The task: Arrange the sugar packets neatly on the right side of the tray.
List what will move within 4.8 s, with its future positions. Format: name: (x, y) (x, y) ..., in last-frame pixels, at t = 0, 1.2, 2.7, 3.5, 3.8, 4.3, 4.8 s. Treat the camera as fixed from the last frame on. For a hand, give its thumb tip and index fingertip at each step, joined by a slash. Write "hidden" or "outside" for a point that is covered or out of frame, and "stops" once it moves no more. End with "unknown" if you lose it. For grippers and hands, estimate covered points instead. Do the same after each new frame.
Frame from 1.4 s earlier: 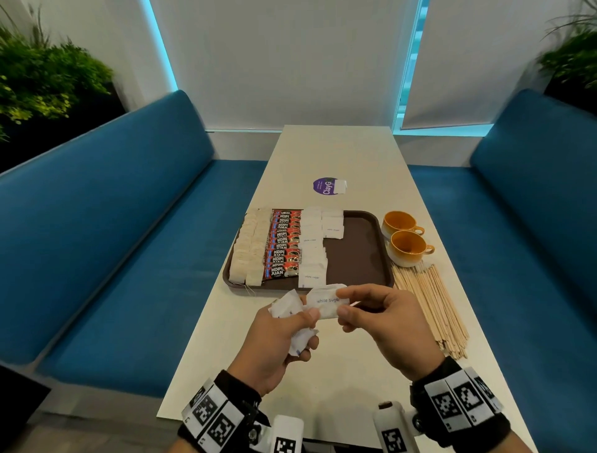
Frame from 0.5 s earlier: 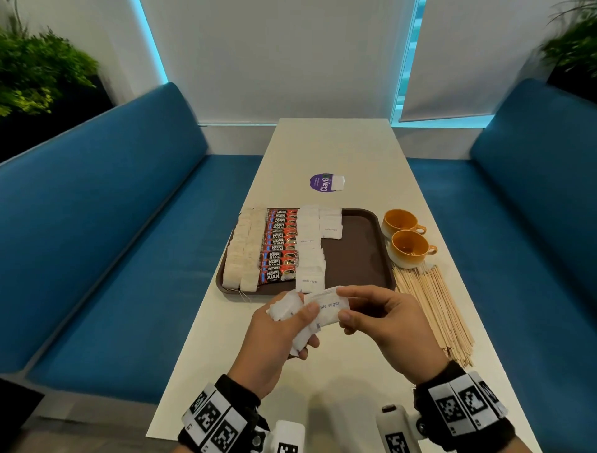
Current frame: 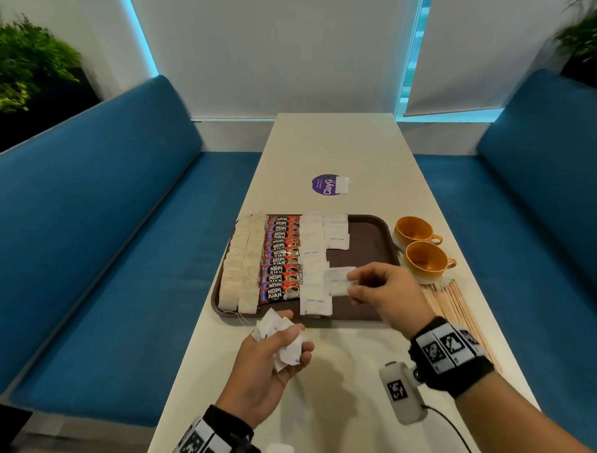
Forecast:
bunch of white sugar packets: (279, 337) (278, 339) (296, 386) (297, 366) (294, 347) (286, 339) (285, 347)
white sugar packet: (340, 281) (336, 244) (341, 255) (341, 255) (341, 255) hidden hidden
white sugar packet: hidden hidden (342, 355) (343, 347) (337, 337) (348, 247) (339, 254)
left hand: (301, 333)/(298, 316) (290, 358)/(300, 321) (339, 394)/(337, 364) (322, 349)/(325, 343) (310, 322)/(319, 325) (304, 333)/(309, 321) (305, 342)/(307, 333)
right hand: (351, 291)/(349, 281) (348, 242)/(346, 239) (370, 394)/(366, 359) (364, 374)/(359, 348) (356, 358)/(351, 334) (358, 253)/(356, 242) (344, 254)/(340, 248)

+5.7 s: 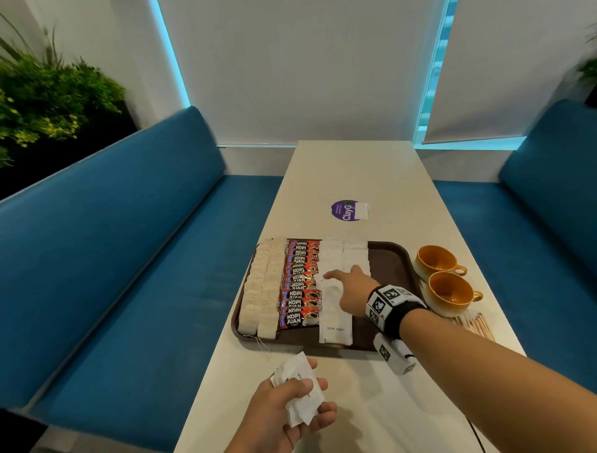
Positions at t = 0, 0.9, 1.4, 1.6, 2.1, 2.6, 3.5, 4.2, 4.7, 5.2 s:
bunch of white sugar packets: (298, 388) (292, 386) (312, 426) (319, 441) (326, 450) (323, 430) (310, 394) (303, 394) (306, 392) (316, 419)
white sugar packet: hidden hidden (346, 403) (347, 417) (378, 432) (378, 407) (371, 285) (359, 288) stops
left hand: (314, 389)/(323, 373) (305, 394)/(316, 369) (348, 425)/(350, 396) (361, 437)/(351, 405) (357, 422)/(354, 417) (357, 431)/(337, 401) (327, 398)/(333, 371) (321, 401)/(326, 372) (321, 407)/(324, 363) (348, 423)/(347, 404)
right hand: (349, 297)/(325, 275) (361, 304)/(348, 289) (359, 427)/(359, 404) (370, 437)/(371, 414) (396, 414)/(392, 385) (396, 417)/(393, 400) (380, 290)/(378, 278) (363, 292)/(364, 284) (363, 297)/(361, 296) (372, 426)/(369, 394)

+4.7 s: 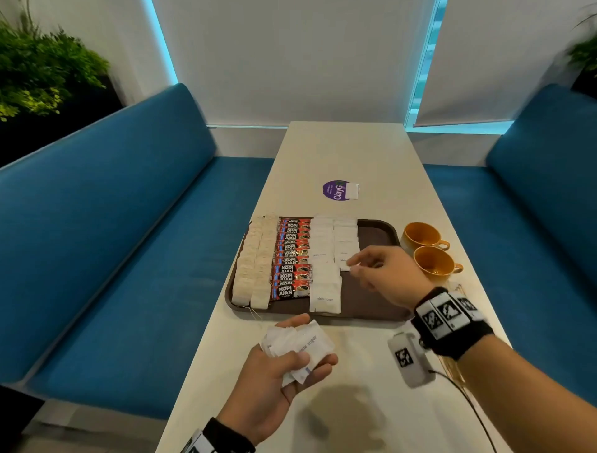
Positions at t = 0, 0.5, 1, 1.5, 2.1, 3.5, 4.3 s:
bunch of white sugar packets: (297, 349) (306, 371) (305, 376) (306, 372) (302, 357) (290, 343) (308, 374)
white sugar packet: hidden (340, 364) (345, 376) (351, 358) (347, 357) (351, 270) (349, 269)
left hand: (311, 362)/(314, 324) (335, 373)/(334, 358) (331, 362)/(329, 369) (338, 384)/(328, 368) (325, 342)/(323, 352) (300, 350)/(310, 335) (334, 368)/(331, 366)
right hand: (351, 266)/(349, 265) (357, 376)/(354, 349) (362, 393)/(355, 368) (368, 380)/(365, 351) (360, 379)/(355, 356) (356, 260)/(362, 259) (355, 377)/(358, 357)

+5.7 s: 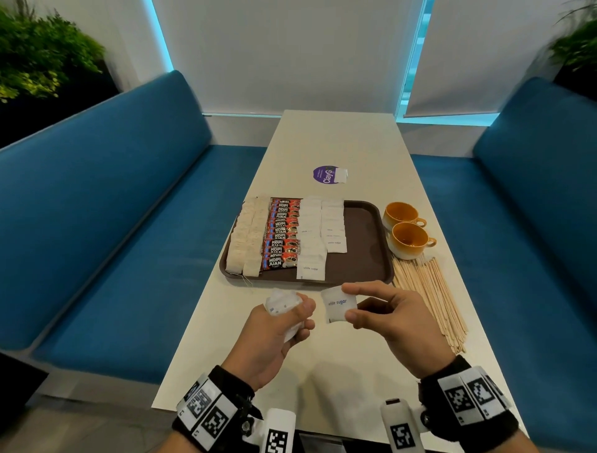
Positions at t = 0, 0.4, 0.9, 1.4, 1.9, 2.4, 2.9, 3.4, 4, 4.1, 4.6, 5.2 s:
bunch of white sugar packets: (285, 308) (288, 308) (288, 302) (280, 298) (279, 310) (281, 308) (286, 311) (289, 324) (288, 323) (283, 317) (282, 321) (288, 316)
white sugar packet: (339, 304) (329, 312) (330, 298) (347, 245) (337, 250) stops
white sugar packet: hidden hidden hidden hidden hidden hidden (303, 306) (325, 320) (325, 321) (322, 315) (322, 328) (330, 316)
left hand: (313, 304)/(310, 302) (312, 298)/(312, 302) (319, 320)/(312, 302) (298, 303)/(298, 290) (293, 310)/(298, 299) (288, 316)/(297, 296) (301, 316)/(307, 298) (316, 317)/(319, 314) (319, 324)/(321, 311) (319, 328)/(315, 306) (309, 309)/(309, 313) (316, 305)/(317, 307)
right hand: (348, 316)/(346, 289) (341, 318)/(338, 295) (342, 308)/(340, 293) (353, 251)/(352, 243) (342, 254)/(339, 247) (344, 243)/(346, 240) (330, 287)/(329, 289) (342, 319)/(336, 323) (345, 322)/(340, 310) (350, 324)/(339, 312) (338, 328)/(334, 313) (344, 315)/(342, 309)

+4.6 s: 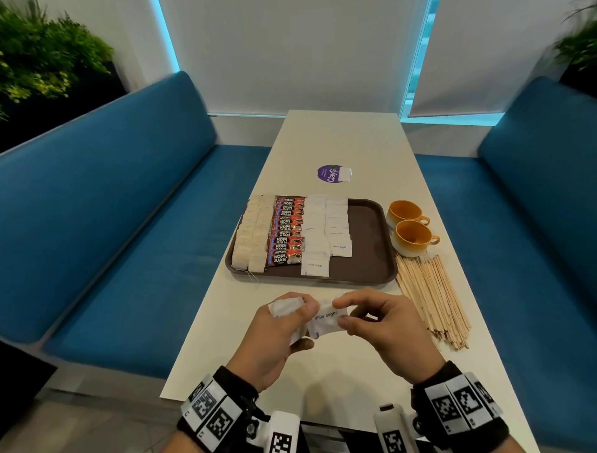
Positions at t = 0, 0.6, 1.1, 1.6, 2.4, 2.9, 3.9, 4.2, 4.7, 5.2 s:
bunch of white sugar packets: (287, 313) (294, 308) (292, 307) (288, 299) (287, 311) (284, 311) (297, 321) (292, 321) (294, 316) (291, 314)
white sugar packet: (326, 319) (334, 308) (331, 308) (327, 296) (341, 252) stops
white sugar packet: hidden hidden hidden hidden hidden hidden (328, 313) (338, 329) (332, 314) (328, 316)
left hand: (314, 302)/(314, 306) (320, 298)/(322, 300) (316, 296)/(314, 296) (318, 308)/(309, 296) (295, 317)/(306, 300) (290, 319)/(303, 300) (321, 309)/(329, 312) (315, 307)/(320, 316) (325, 316)/(326, 310) (305, 289)/(315, 304)
right hand: (342, 320)/(338, 305) (348, 307)/(346, 301) (344, 314)/(340, 295) (339, 309)/(339, 285) (347, 259)/(346, 249) (341, 258)/(343, 250) (341, 317)/(335, 312) (348, 319)/(338, 313) (347, 324)/(343, 303) (341, 326)/(338, 302)

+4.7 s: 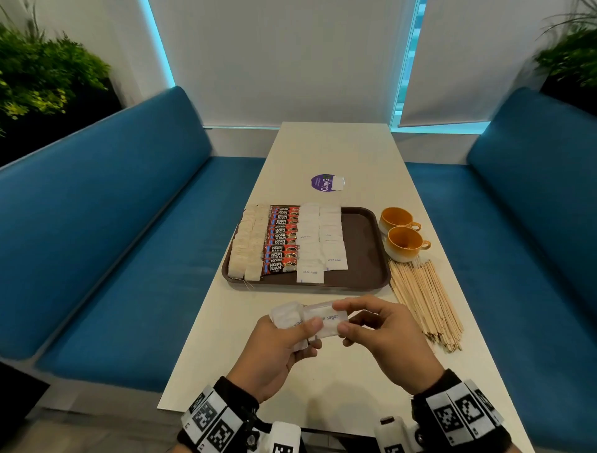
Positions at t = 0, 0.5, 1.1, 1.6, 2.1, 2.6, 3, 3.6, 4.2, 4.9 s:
white sugar packet: (326, 319) (323, 321) (343, 260) (336, 268) (335, 268) (335, 268) (335, 268) (335, 268) (335, 268) hidden
white sugar packet: hidden hidden hidden hidden (298, 307) (315, 318) (320, 315) (325, 317) (338, 304) (335, 273)
left hand: (320, 321)/(321, 315) (300, 295)/(310, 309) (295, 321)/(303, 311) (292, 320)/(298, 314) (294, 311)/(298, 309) (301, 302)/(313, 310) (313, 329)/(313, 315) (315, 322)/(313, 311) (304, 314)/(311, 315) (297, 325)/(303, 320)
right hand: (341, 328)/(336, 307) (336, 330)/(332, 306) (351, 268)/(349, 256) (340, 271)/(340, 264) (333, 266)/(332, 261) (329, 328)/(331, 318) (335, 327)/(335, 301) (342, 324)/(338, 298) (346, 312)/(346, 295) (339, 273)/(341, 268)

